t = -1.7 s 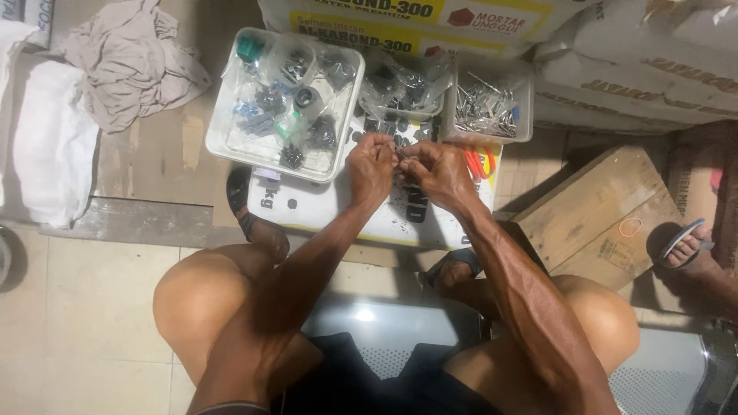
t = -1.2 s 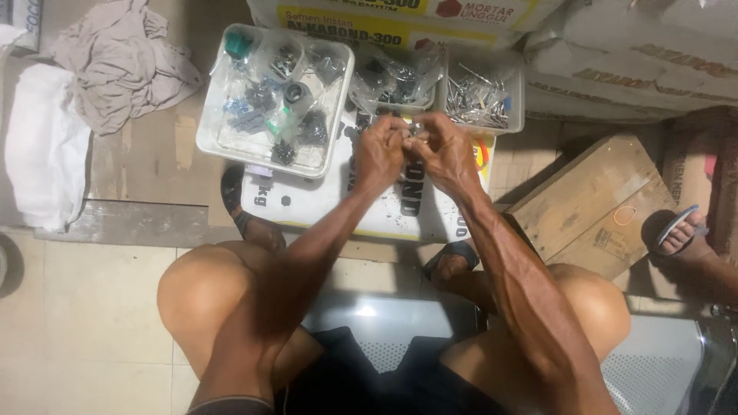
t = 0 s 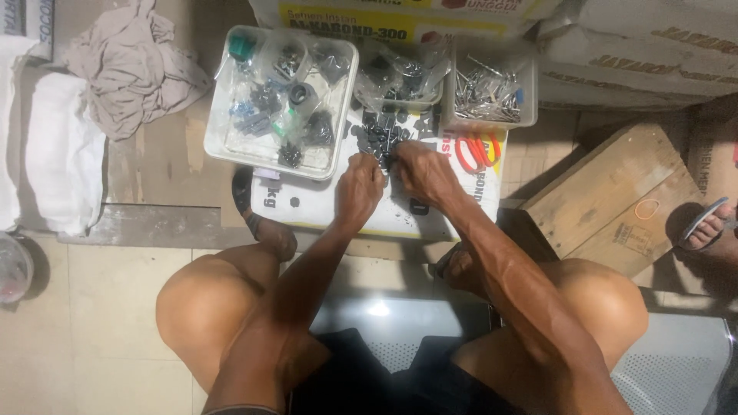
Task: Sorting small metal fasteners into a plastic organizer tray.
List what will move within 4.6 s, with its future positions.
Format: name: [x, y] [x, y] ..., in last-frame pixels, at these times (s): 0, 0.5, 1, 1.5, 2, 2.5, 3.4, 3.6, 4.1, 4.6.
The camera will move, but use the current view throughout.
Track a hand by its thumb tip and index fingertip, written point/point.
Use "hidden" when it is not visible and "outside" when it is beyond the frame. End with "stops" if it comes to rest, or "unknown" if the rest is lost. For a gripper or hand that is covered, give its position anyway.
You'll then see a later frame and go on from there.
small metal screw with washer: hidden hidden [371, 164] [379, 155] [392, 166] [401, 161] hidden hidden hidden hidden
left hand: [376, 171]/[376, 171] [374, 176]/[372, 170] [371, 176]/[366, 167] [385, 174]/[377, 174] [381, 162]/[382, 158] [391, 160]/[399, 159] [384, 173]/[383, 172] [383, 168]/[388, 168] [377, 194]/[376, 189] [389, 174]/[386, 176]
right hand: [400, 166]/[400, 163] [387, 172]/[382, 165] [403, 186]/[404, 180] [408, 190]/[407, 186] [405, 180]/[397, 161] [403, 168]/[405, 143] [400, 163]/[397, 154] [393, 164]/[386, 158] [403, 160]/[397, 154] [411, 155]/[402, 145]

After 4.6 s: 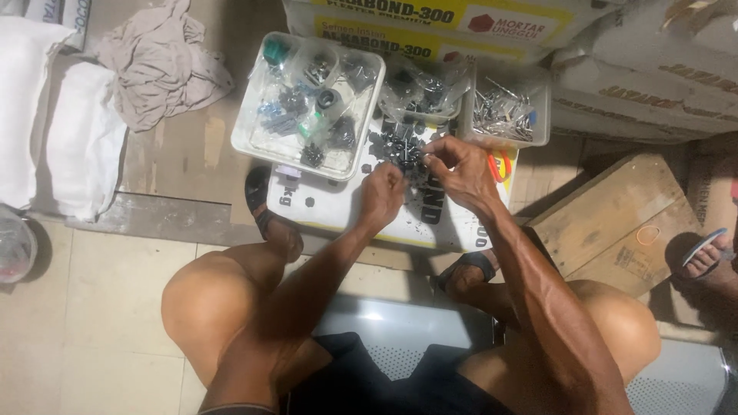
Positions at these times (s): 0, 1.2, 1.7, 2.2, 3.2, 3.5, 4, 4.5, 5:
small metal screw with washer: hidden hidden hidden [398, 176] [421, 163] [423, 160] [434, 160] [427, 153] hidden
left hand: [404, 181]/[402, 182] [409, 159]/[412, 154] [381, 170]/[381, 162] [392, 181]/[399, 177] [417, 150]/[417, 157] [423, 150]/[418, 154] [421, 156]/[419, 155] [417, 148]/[418, 143] [405, 175]/[404, 178]
right hand: [432, 161]/[424, 151] [418, 159]/[416, 156] [423, 152]/[418, 153] [422, 177]/[422, 176] [419, 166]/[415, 163] [415, 168]/[416, 166] [441, 160]/[447, 146] [426, 162]/[426, 153] [447, 171]/[445, 164]

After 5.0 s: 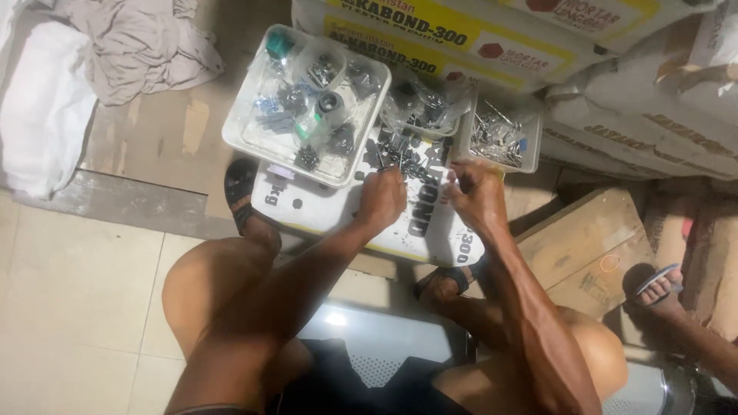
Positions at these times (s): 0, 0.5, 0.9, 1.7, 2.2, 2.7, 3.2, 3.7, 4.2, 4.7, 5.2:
small metal screw with washer: hidden [400, 189] [402, 192] [415, 183] [404, 202] [408, 191] [426, 205] hidden hidden hidden hidden
left hand: [401, 187]/[399, 190] [403, 195]/[399, 192] [400, 196]/[398, 197] [405, 185]/[402, 195] [396, 205]/[392, 212] [404, 188]/[408, 190] [415, 192]/[414, 195] [402, 186]/[402, 187] [406, 191]/[407, 192] [427, 177]/[432, 171] [427, 168]/[429, 172]
right hand: [445, 189]/[445, 182] [429, 188]/[437, 176] [423, 188]/[429, 182] [431, 183]/[426, 173] [409, 203]/[407, 200] [409, 199]/[410, 194] [429, 214]/[431, 209] [435, 199]/[435, 188] [428, 180]/[430, 177] [446, 176]/[444, 171] [447, 172]/[444, 165]

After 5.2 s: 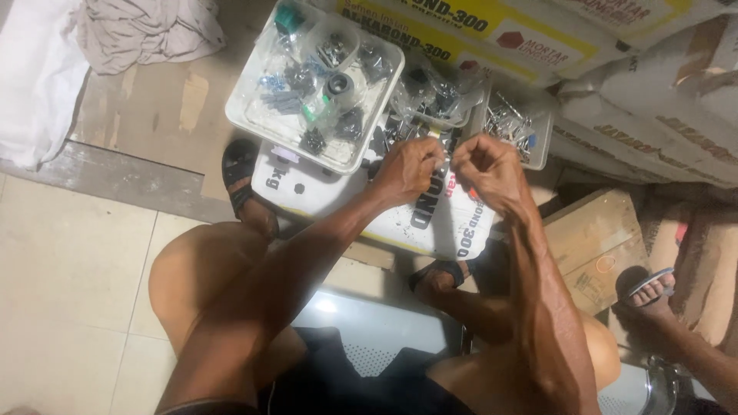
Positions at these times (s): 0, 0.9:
small metal screw with washer: [446, 159] [438, 180]
left hand: [438, 160]/[439, 164] [429, 177]/[424, 180]
right hand: [460, 165]/[457, 157] [441, 200]/[436, 193]

